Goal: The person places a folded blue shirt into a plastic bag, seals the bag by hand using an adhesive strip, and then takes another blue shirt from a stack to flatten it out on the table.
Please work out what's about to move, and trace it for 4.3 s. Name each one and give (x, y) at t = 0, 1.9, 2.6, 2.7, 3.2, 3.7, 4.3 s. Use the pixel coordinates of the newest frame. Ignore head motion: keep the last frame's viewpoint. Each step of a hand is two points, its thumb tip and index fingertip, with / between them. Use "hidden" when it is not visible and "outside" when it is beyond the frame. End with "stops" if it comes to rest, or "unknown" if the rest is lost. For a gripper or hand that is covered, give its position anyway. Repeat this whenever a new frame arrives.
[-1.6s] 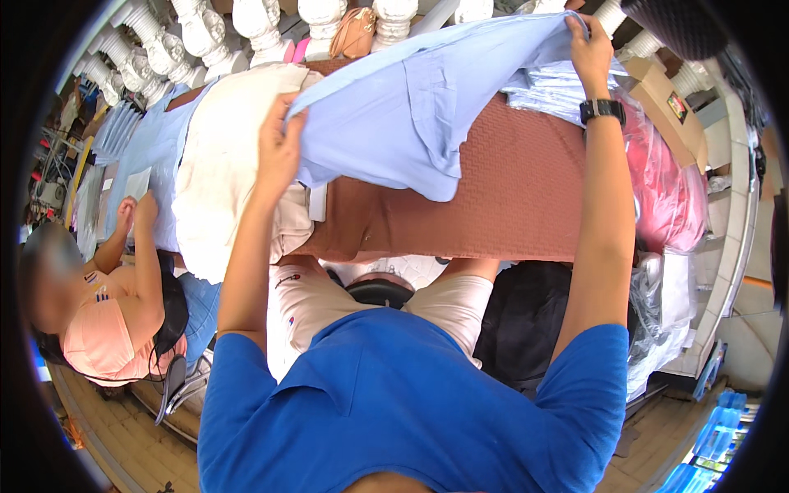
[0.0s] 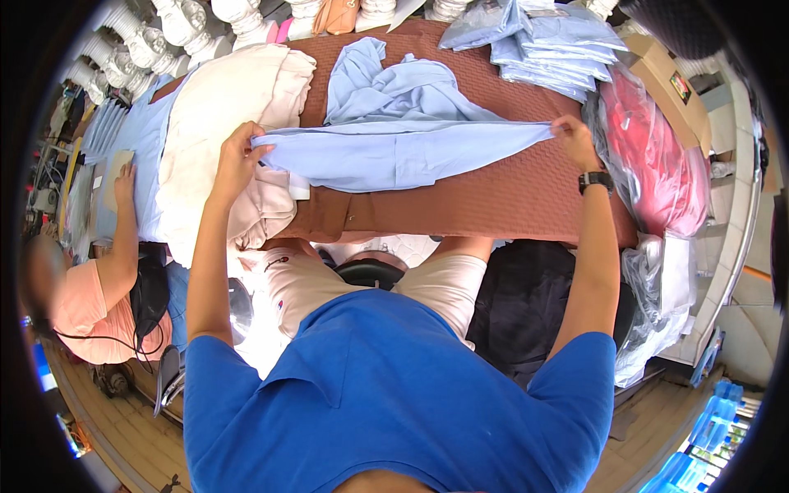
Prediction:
light blue shirt: (401, 136) (253, 66) (416, 99) (428, 126) (449, 168) (447, 162) (448, 161)

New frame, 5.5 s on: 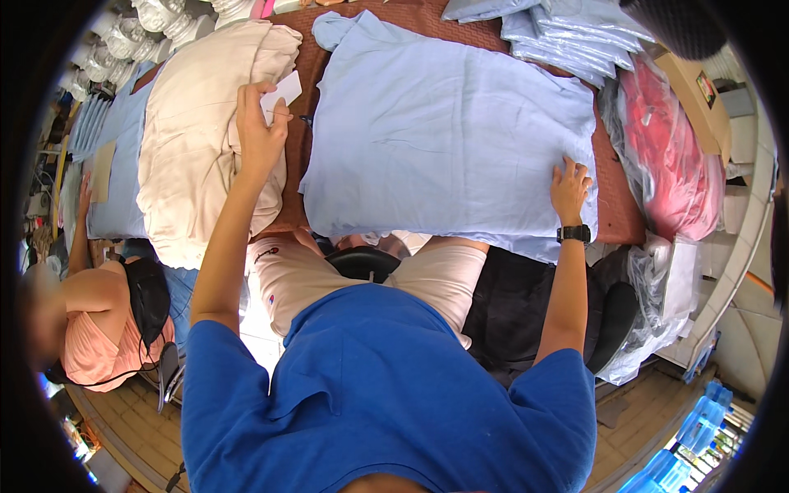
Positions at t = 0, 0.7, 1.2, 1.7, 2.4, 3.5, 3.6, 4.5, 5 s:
light blue shirt: (444, 138) (447, 139) (444, 143) (449, 136) (440, 145) (475, 149) stops
clear plastic bag: hidden hidden hidden hidden hidden (682, 282) (682, 282) (685, 276) (558, 168)
white and tan cardboard sheet: hidden hidden hidden hidden hidden (682, 282) (682, 282) (685, 276) (558, 168)
left hand: (288, 102)/(277, 87) (319, 53)/(303, 49) (340, 34)/(320, 25) (305, 113)/(296, 107) (287, 180)/(279, 174) (370, 159)/(366, 124) (370, 159)/(365, 125) (375, 161)/(369, 126) (369, 118)/(401, 122)
right hand: (556, 169)/(567, 157) (571, 118)/(582, 104) (560, 76)/(563, 75) (585, 149)/(606, 144) (583, 234)/(585, 237) (575, 194)/(597, 190) (624, 223)/(644, 223) (685, 297)/(686, 294) (505, 241)/(502, 235)

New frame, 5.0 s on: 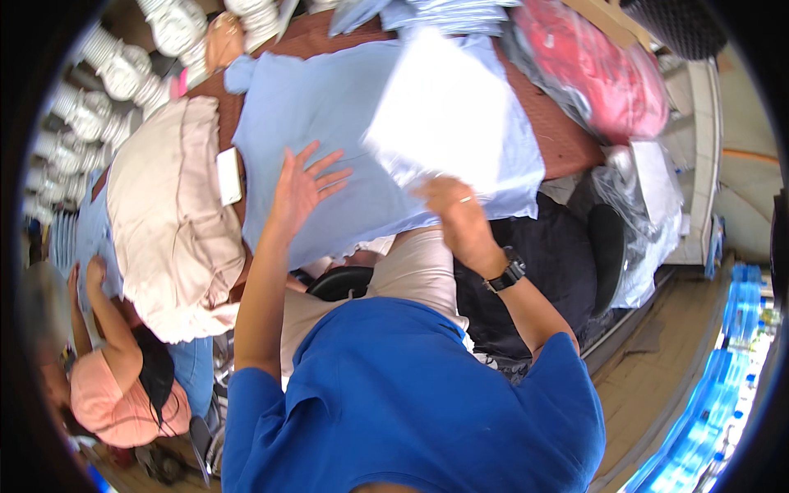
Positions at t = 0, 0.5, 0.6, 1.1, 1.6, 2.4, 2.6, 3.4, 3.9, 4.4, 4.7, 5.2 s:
clear plastic bag: (440, 113) (340, 189) (343, 187) (348, 186) (347, 195) (371, 188) (374, 188) (372, 191) (371, 191) (375, 189) (374, 189) (364, 189)
white and tan cardboard sheet: (440, 113) (345, 188) (349, 186) (352, 184) (353, 192) (385, 182) stops
left hand: (286, 150)/(319, 142) (284, 190)/(274, 174) (302, 188)/(293, 171) (318, 149)/(314, 133) (309, 138)/(306, 135) (322, 156)/(311, 167) (311, 154)/(308, 164) (306, 173)/(300, 184) (310, 164)/(304, 178) (305, 175)/(302, 186) (305, 182)/(299, 192) (261, 176)/(257, 178)
right hand: (447, 207)/(437, 202) (424, 181)/(426, 179) (421, 165)/(423, 161) (353, 129)/(351, 123) (324, 135)/(326, 135) (338, 122)/(349, 124) (339, 123)/(353, 125) (351, 118)/(363, 123) (356, 117)/(366, 122) (370, 114)/(379, 121) (372, 113)/(381, 119) (362, 120)/(370, 123)

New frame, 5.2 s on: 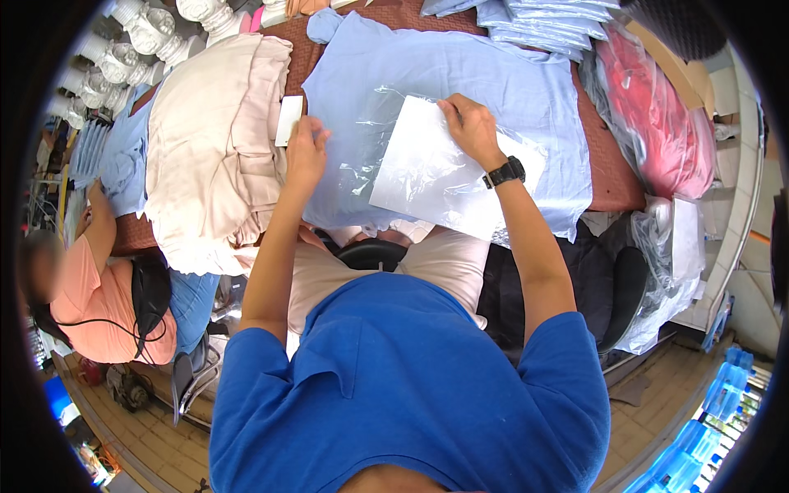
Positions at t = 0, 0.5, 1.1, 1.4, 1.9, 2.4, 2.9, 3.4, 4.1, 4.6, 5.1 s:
clear plastic bag: (438, 166) (443, 166) (467, 172) (489, 151) (549, 153) (602, 73) outside outside outside outside outside
white and tan cardboard sheet: (452, 170) (446, 169) (376, 134) (355, 124) (366, 128) (366, 128) (366, 128) (366, 128) (366, 128) (366, 128) (354, 120)
left hand: (327, 126)/(322, 127) (389, 139)/(388, 132) (309, 101)/(303, 104) (295, 98)/(281, 92) (475, 101)/(458, 58) (553, 40)/(561, 28) outside outside outside (347, 48)/(349, 36) (310, 77)/(310, 70)
right hand: (444, 102)/(450, 107) (431, 101)/(436, 105) (467, 107)/(472, 109) (536, 105)/(537, 110) (560, 92)/(561, 94) (655, 51)/(657, 54) outside outside outside (510, 14)/outside (394, 88)/(391, 46)

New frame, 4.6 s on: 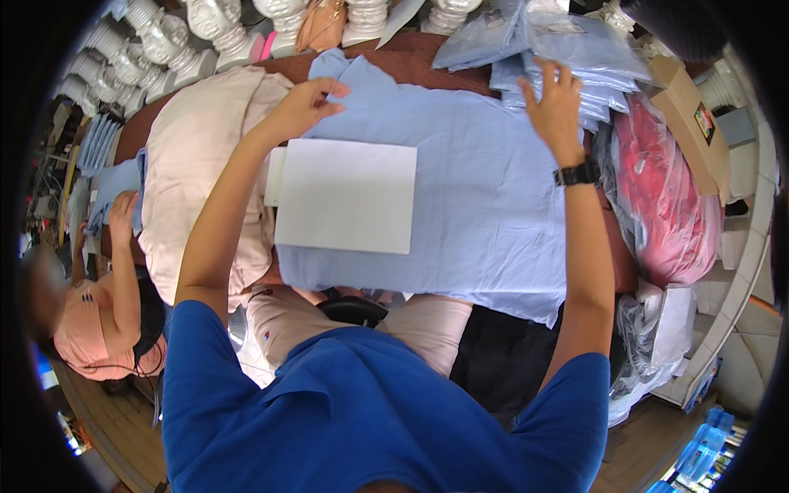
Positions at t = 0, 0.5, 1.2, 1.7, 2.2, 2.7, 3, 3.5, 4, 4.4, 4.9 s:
left hand: (343, 107)/(348, 91) (303, 132)/(304, 125) (305, 200)/(312, 163) (294, 179)/(307, 148) (306, 177)/(311, 154) stops
right hand: (525, 80)/(539, 61) (386, 159)/(386, 114) (376, 233)/(352, 206) (359, 248)/(340, 225) (357, 248)/(341, 225) (356, 244)/(351, 218) (360, 249)/(362, 216) (401, 257)/(415, 221) (402, 253)/(412, 226) (404, 250)/(414, 223) (410, 243)/(419, 214)

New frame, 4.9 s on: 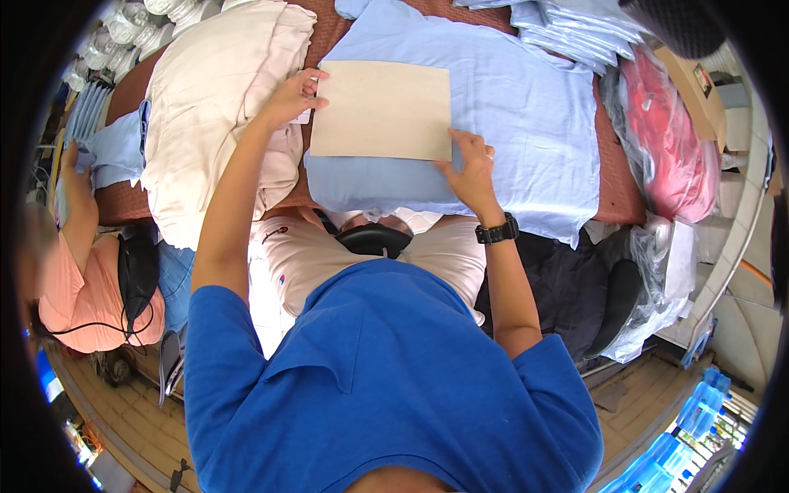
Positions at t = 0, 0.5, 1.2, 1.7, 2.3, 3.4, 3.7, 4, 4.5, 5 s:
left hand: (326, 104)/(328, 79) (327, 104)/(330, 78) (326, 105)/(329, 79) (329, 97)/(339, 72) (367, 136)/(382, 121) (355, 136)/(376, 113) (353, 139)/(374, 116) (353, 140)/(375, 115) (353, 143)/(375, 115) (359, 160)/(377, 131)
right hand: (442, 158)/(450, 130) (408, 146)/(402, 126) (408, 148)/(402, 128) (423, 145)/(405, 128) (424, 151)/(405, 130) (424, 149)/(407, 129) (381, 241)/(375, 224) (390, 213)/(394, 202) (396, 207)/(405, 196) (410, 172)/(416, 152)

